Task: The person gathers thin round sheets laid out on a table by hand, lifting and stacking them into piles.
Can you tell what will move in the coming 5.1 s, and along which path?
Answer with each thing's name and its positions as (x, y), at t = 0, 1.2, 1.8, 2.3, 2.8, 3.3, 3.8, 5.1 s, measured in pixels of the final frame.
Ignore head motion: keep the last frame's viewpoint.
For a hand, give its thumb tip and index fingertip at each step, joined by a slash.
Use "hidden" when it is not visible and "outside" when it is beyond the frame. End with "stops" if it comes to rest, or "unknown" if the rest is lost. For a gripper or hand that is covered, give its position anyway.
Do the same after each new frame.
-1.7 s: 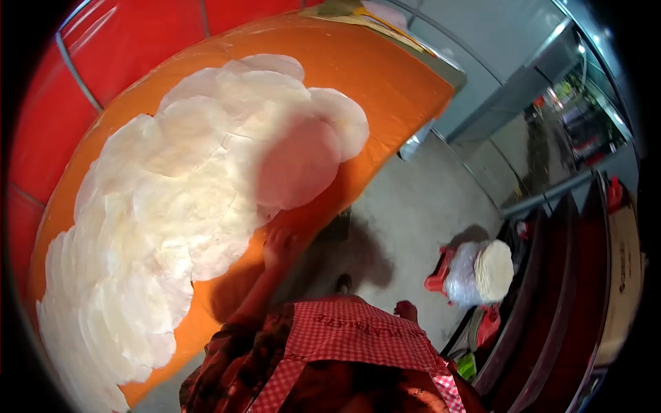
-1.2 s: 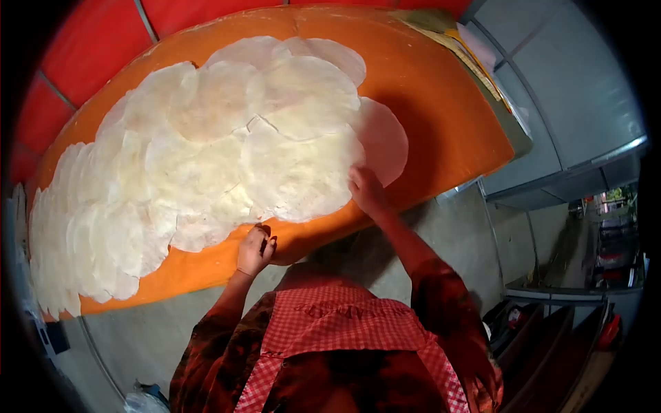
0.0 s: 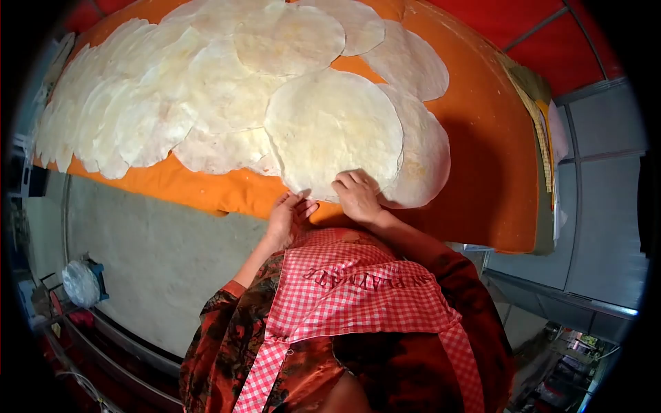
stack of thin round sheets: (334, 132) (356, 133) (350, 78) (345, 136) (339, 133) (337, 136) (343, 133) (413, 143)
left hand: (297, 194)/(302, 194) (298, 196)/(301, 195) (301, 195)/(304, 193) (304, 195)/(309, 190) (307, 196)/(312, 188) (309, 196)/(314, 192) (314, 190)/(318, 185) (383, 192)/(388, 193)
right hand: (344, 192)/(337, 187) (388, 183)/(381, 173) (392, 93)/(388, 80) (367, 186)/(361, 183) (367, 179)/(362, 177) (367, 186)/(362, 182) (361, 196)/(352, 175) (416, 188)/(414, 183)

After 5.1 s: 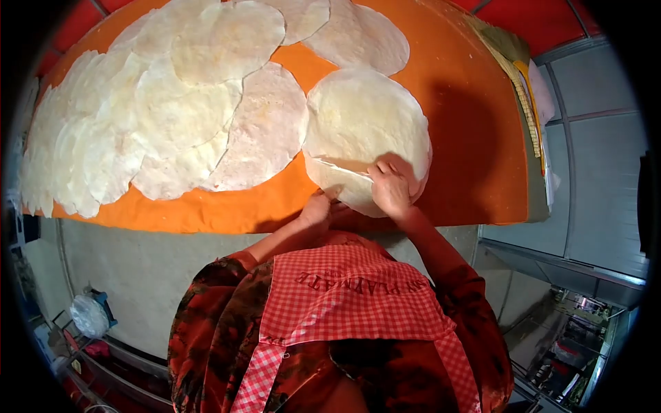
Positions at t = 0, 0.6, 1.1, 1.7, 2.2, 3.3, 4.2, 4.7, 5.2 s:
stack of thin round sheets: (367, 129) (373, 150) (379, 142) (421, 33) (352, 20) (355, 27) (357, 82) (354, 82) (397, 150)
thin round sheet: (227, 43) (227, 43) (227, 43) (227, 43) (227, 43) (227, 43) (227, 43) (229, 42) (275, 109)
left hand: (340, 189)/(347, 188) (341, 203)/(346, 199) (358, 190)/(370, 192) (305, 151)/(313, 154) (317, 166)/(313, 164) (317, 166)/(315, 161) (308, 143)/(309, 141) (187, 68)/(176, 77) (303, 167)/(313, 165)
right hand: (376, 180)/(373, 175) (393, 209)/(391, 204) (401, 199)/(400, 192) outside (367, 55)/(364, 53) (357, 70)/(356, 53) (377, 137)/(367, 131) (378, 138)/(369, 132) (459, 191)/(450, 183)

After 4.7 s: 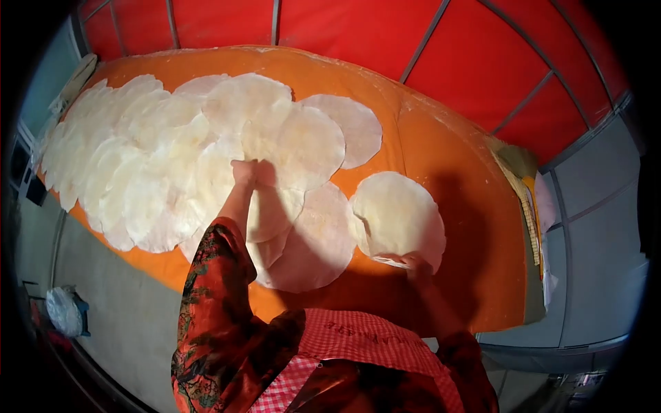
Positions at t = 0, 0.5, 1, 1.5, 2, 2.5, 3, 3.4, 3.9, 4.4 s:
stack of thin round sheets: (398, 217) (426, 280) (457, 224) (330, 234) (329, 236) (329, 238) (335, 234) (384, 225) (384, 268) (388, 268)
thin round sheet: (294, 147) (329, 228) (332, 236) hidden hidden hidden hidden hidden hidden hidden
left hand: (256, 160)/(242, 163) (350, 285)/(356, 283) (310, 282)/(317, 282) (309, 285)/(313, 288) (309, 286)/(316, 287) (308, 287)/(316, 288) (315, 288)/(324, 283) (326, 286)/(332, 274) (343, 284)/(347, 279) (345, 286)/(344, 280)
right hand: (409, 266)/(403, 261) (468, 311)/(462, 305) (497, 225)/(493, 218) (344, 278)/(339, 273) (334, 286)/(330, 280) (328, 288)/(325, 279) (336, 278)/(321, 267) (465, 230)/(460, 214) (423, 290)/(417, 283) (428, 286)/(421, 283)

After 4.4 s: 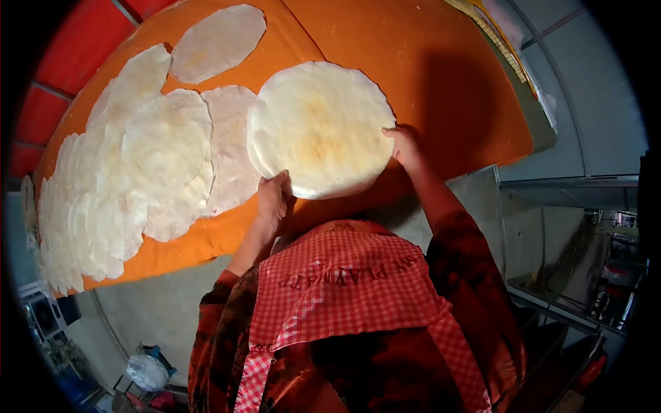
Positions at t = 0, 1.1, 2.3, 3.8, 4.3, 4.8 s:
stack of thin round sheets: (322, 129) (274, 141) (284, 137) (332, 132) (417, 89) (394, 95)
left hand: (284, 171)/(282, 166) (266, 177)/(279, 169) (273, 173)/(283, 169) (286, 186)/(282, 174) (356, 123)/(352, 116) (258, 200)/(257, 196)
right hand: (384, 129)/(376, 129) (293, 173)/(293, 170) (298, 178)/(286, 170) (380, 125)/(373, 120) (458, 126)/(453, 126) (403, 98)/(402, 96)

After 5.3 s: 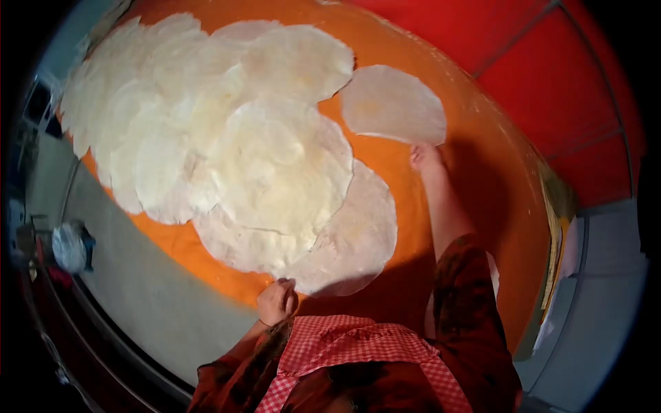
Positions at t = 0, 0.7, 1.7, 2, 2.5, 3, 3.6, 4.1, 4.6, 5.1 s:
stack of thin round sheets: (393, 105) (367, 235) (401, 175) (289, 103) (252, 160) (259, 167) (281, 163) (392, 347) outside (469, 405)
thin round sheet: (353, 232) (353, 232) (353, 232) (353, 232) (353, 232) (353, 232) (353, 232) (351, 244) (387, 207) (363, 269)
left hand: (290, 290)/(290, 282) (291, 295)/(294, 289) (288, 299)/(289, 294) (218, 244)/(213, 235) (219, 218)/(218, 208) (216, 211)/(217, 203) (259, 273)/(269, 272) (306, 286)/(318, 279) (453, 272)/(450, 246) (326, 331)/(340, 326)
right hand: (422, 132)/(419, 137) (347, 310)/(343, 311) (467, 167)/(461, 166) (316, 166)/(307, 154) (263, 209)/(256, 201) (241, 227)/(244, 206) (334, 220)/(329, 222) (461, 356)/(462, 338) outside/(497, 412) (502, 391)/(505, 383)

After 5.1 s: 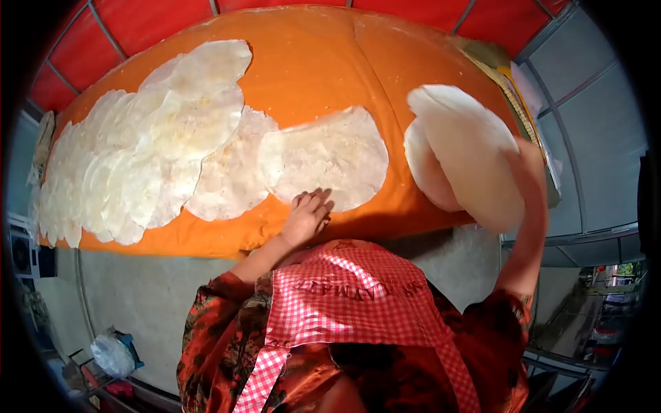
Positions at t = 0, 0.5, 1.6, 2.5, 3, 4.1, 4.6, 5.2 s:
stack of thin round sheets: (470, 153) (333, 82) (312, 153) (389, 184) (405, 76) (280, 164) (282, 155) (285, 137)
thin round sheet: (229, 170) (229, 170) (229, 170) (171, 149) (256, 170) hidden hidden hidden
left hand: (324, 218)/(332, 203) (284, 208)/(295, 207) (290, 204)/(299, 200) (240, 156)/(242, 153) (324, 209)/(319, 191) (256, 222)/(258, 220) (248, 212)/(258, 208) (245, 185)/(249, 178)
right hand: (506, 149)/(503, 144) (396, 120)/(390, 113) (318, 208)/(315, 195) (455, 194)/(452, 188) (477, 64)/(474, 57) (323, 199)/(312, 192) (317, 201)/(311, 191) (349, 117)/(344, 114)

